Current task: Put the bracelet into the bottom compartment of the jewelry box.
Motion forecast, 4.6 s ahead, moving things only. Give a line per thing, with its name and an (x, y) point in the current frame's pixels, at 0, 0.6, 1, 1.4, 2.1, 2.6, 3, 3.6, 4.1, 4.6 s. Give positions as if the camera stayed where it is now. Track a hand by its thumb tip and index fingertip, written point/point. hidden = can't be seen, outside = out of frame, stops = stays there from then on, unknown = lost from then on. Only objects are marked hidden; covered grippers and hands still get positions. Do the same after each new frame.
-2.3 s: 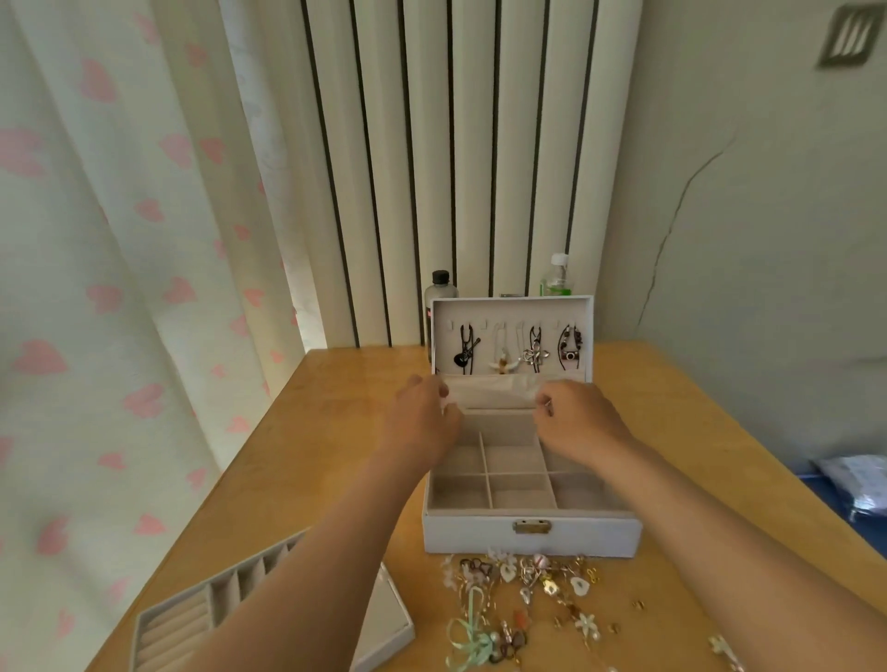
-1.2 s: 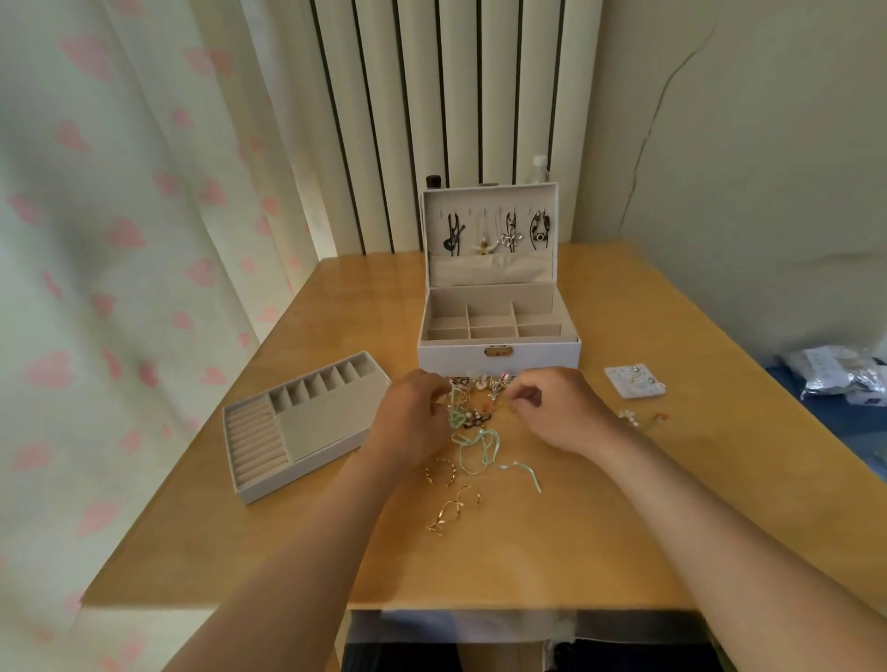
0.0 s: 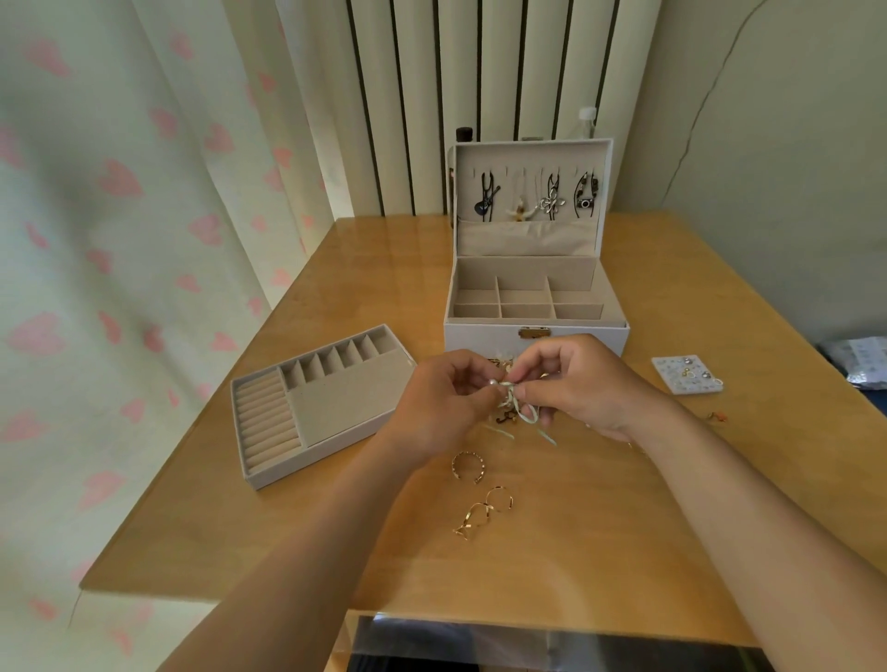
green ribbon bow earring: (520, 405) (469, 350) (435, 359) (418, 393) (426, 387) (454, 373) (460, 369) (422, 377) (359, 388) (347, 406)
green ribbon bow earring: (480, 401) (480, 401) (480, 401) (471, 405) (494, 377) (480, 357) (466, 360) hidden hidden hidden
left hand: (501, 389)/(499, 383) (445, 324)/(434, 329) (438, 337)/(429, 334) (427, 355)/(424, 349) (428, 353)/(430, 351) (455, 343)/(460, 347) (465, 339)/(480, 342) (427, 360)/(431, 348) (348, 369)/(351, 360) (340, 377)/(343, 364)
right hand: (515, 395)/(512, 384) (496, 413)/(491, 405) (507, 387)/(495, 387) (484, 405)/(478, 406) (506, 378)/(511, 372) (497, 347)/(492, 333) (465, 367)/(465, 344) (486, 348)/(472, 347) (416, 377)/(412, 377) (413, 382)/(416, 387)

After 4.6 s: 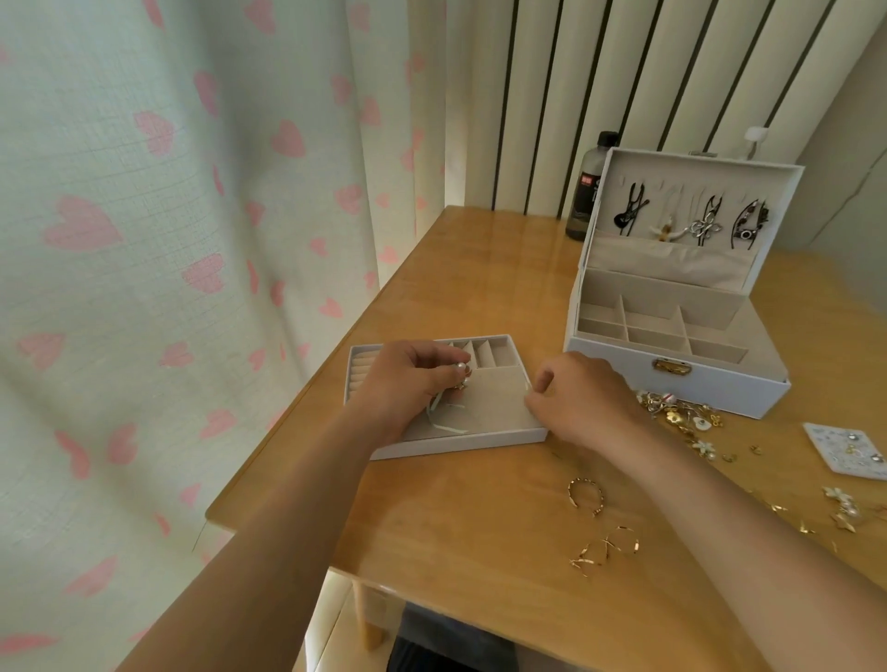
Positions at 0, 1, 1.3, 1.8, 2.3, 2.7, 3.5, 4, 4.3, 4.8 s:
green ribbon bow earring: (443, 398) (298, 294) (266, 247) (410, 329) (427, 374) (415, 384) stops
gray tray cover flap: (480, 406) (336, 412) (270, 410) (290, 422) stops
left hand: (464, 372)/(469, 360) (303, 264)/(308, 250) (264, 227)/(265, 208) (420, 301)/(428, 289) (433, 354)/(442, 349) (393, 353)/(411, 344) (391, 363)/(407, 354) (384, 369)/(394, 345) (406, 377)/(418, 357) (403, 381)/(393, 374)
right hand: (534, 392)/(535, 399) (350, 274)/(344, 287) (326, 334)/(278, 322) (446, 353)/(434, 343) (474, 363)/(462, 360) (455, 358)/(442, 355) (439, 369)/(422, 368) (408, 389)/(409, 366) (435, 373)/(421, 383) (430, 371)/(419, 373)

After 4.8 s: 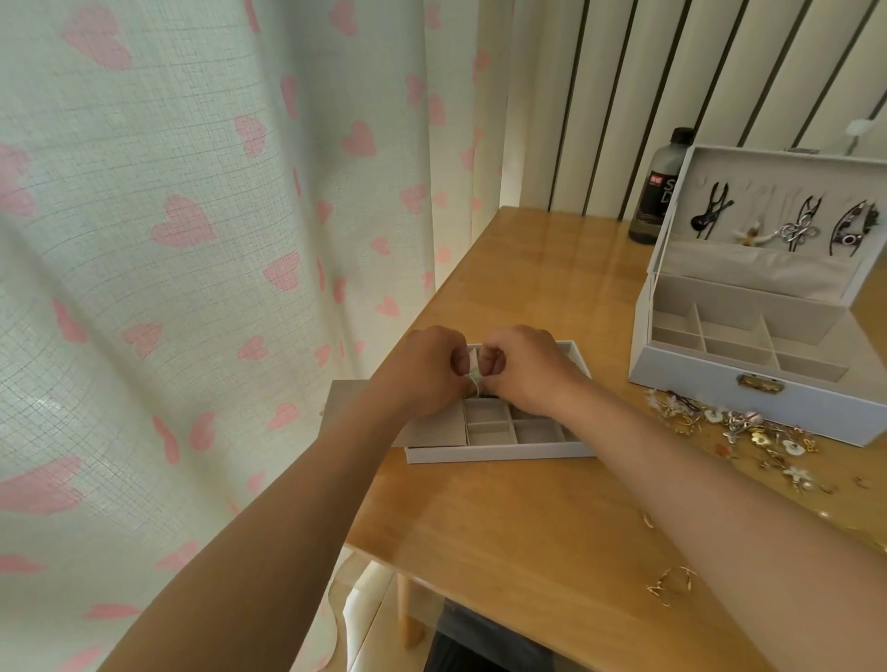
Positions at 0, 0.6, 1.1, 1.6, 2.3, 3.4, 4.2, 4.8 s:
left hand: (466, 383)/(458, 376) (474, 380)/(468, 372) (466, 396)/(483, 411) (456, 377)/(473, 353) (475, 380)/(479, 374) (481, 385)/(483, 403) (456, 373)/(467, 378) (481, 393)/(469, 410)
right hand: (494, 375)/(484, 376) (511, 368)/(496, 358) (505, 382)/(496, 394) (487, 383)/(475, 380) (516, 358)/(488, 355) (508, 379)/(489, 397) (496, 386)/(494, 399) (494, 383)/(491, 402)

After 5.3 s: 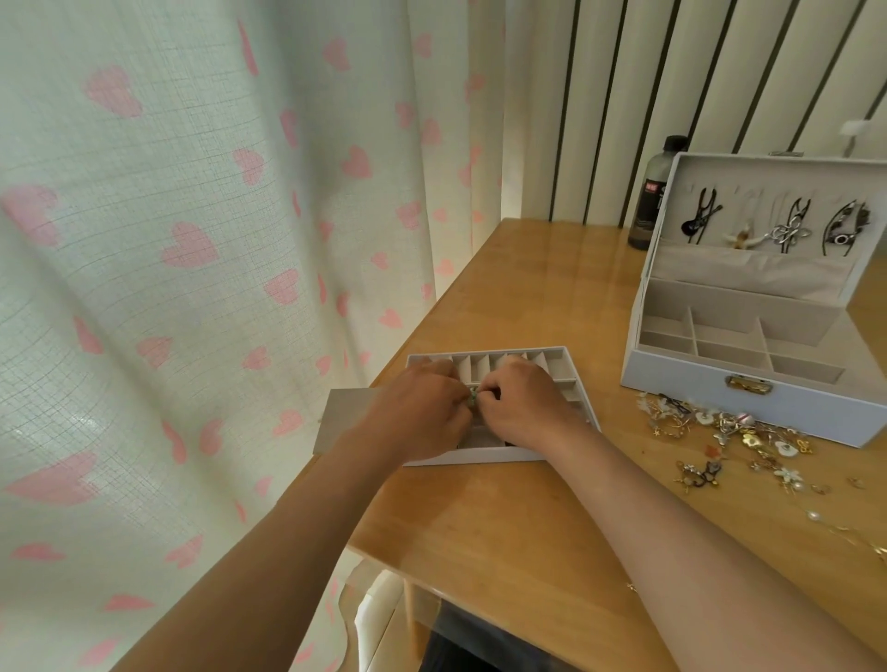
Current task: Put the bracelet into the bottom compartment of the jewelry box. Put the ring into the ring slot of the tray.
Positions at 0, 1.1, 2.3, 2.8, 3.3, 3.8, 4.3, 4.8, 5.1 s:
gray tray cover flap: (360, 418) (360, 418) (400, 402) (540, 420) stops
beaded gold hoop earring: (645, 516) (645, 516) (645, 516) (645, 516) (645, 516) (645, 516) (658, 521) (737, 429) (736, 432)
left hand: (459, 399)/(449, 424) (466, 405)/(472, 403) (359, 336)/(346, 346) (524, 427)/(517, 450) (540, 440)/(523, 403) (657, 496)/(675, 472) (652, 494)/(667, 500) (728, 422)/(738, 431) (726, 426)/(738, 429)
right hand: (486, 391)/(487, 412) (508, 376)/(488, 386) (586, 361)/(545, 360) (621, 401)/(586, 399) (605, 438)/(595, 448) (740, 457)/(706, 451) (754, 449)/(721, 444) (843, 428)/(814, 413) (859, 445)/(829, 441)

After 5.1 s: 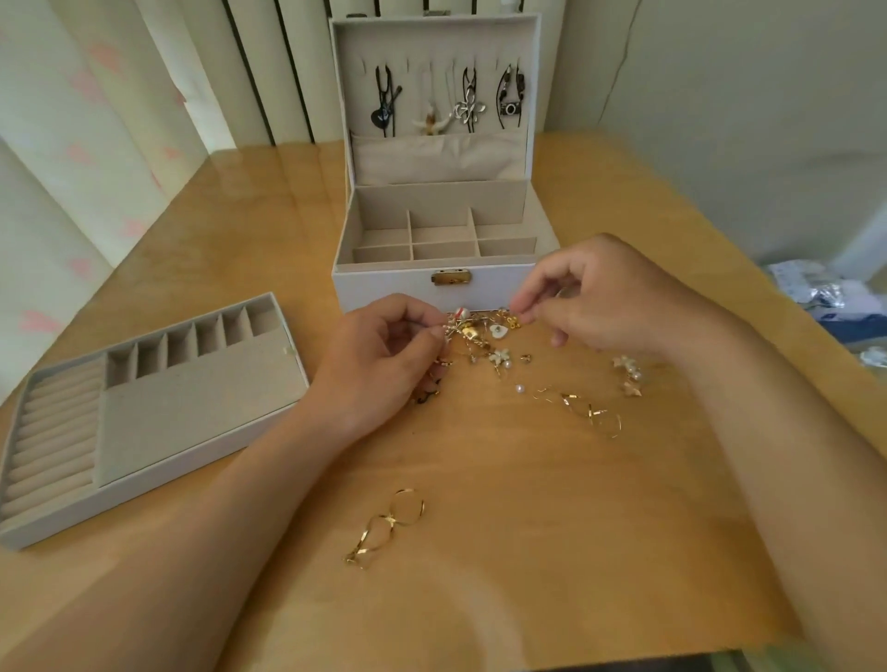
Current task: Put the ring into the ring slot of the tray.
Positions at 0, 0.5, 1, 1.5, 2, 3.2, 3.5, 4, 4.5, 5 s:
beaded gold hoop earring: (441, 333) (456, 330) (394, 333) (388, 341) (376, 314) (484, 295) (480, 290) (419, 178) (423, 198) (383, 220)
beaded gold hoop earring: (398, 345) (398, 345) (398, 345) (393, 345) (379, 316) (488, 307) (480, 305) (420, 184) (424, 203) (384, 224)
left hand: (435, 329)/(442, 329) (454, 334)/(461, 315) (398, 327)/(401, 325) (397, 337)/(395, 331) (380, 305)/(393, 318) (473, 292)/(476, 295) (468, 296)/(483, 290) (374, 177)/(383, 171) (375, 204)/(383, 196) (336, 196)/(346, 185)
right hand: (540, 307)/(516, 313) (613, 295)/(585, 299) (515, 322)/(499, 330) (496, 325)/(481, 333) (504, 321)/(489, 329) (496, 301)/(494, 285) (492, 301)/(488, 284) (430, 192)/(433, 184) (434, 209)/(431, 206) (395, 223)/(385, 222)

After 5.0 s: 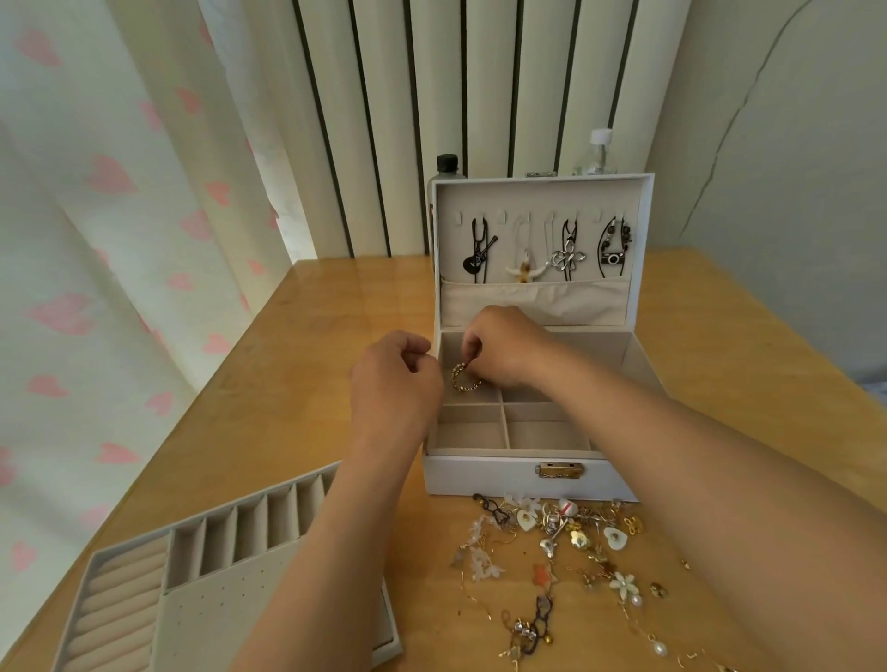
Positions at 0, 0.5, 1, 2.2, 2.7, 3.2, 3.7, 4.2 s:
beaded gold hoop earring: (466, 377) (458, 381) (459, 383) (504, 496) (504, 496) hidden hidden hidden
beaded gold hoop earring: (466, 381) (458, 383) (459, 386) (510, 500) (510, 500) hidden hidden hidden
twisted gold wire earring: hidden hidden hidden outside outside (599, 624) (570, 369) (523, 365)
twisted gold wire earring: outside outside outside (735, 661) (661, 644) (592, 555) (565, 366) (523, 365)
left hand: (419, 354)/(429, 340) (415, 354)/(429, 340) (416, 355)/(430, 341) outside outside (602, 537)/(611, 544) (481, 368)/(495, 352) (463, 345)/(477, 329)
right hand: (472, 368)/(463, 370) (476, 382)/(467, 381) (487, 376)/(466, 387) outside outside (603, 582)/(596, 572) (564, 380)/(573, 371) (526, 376)/(531, 379)

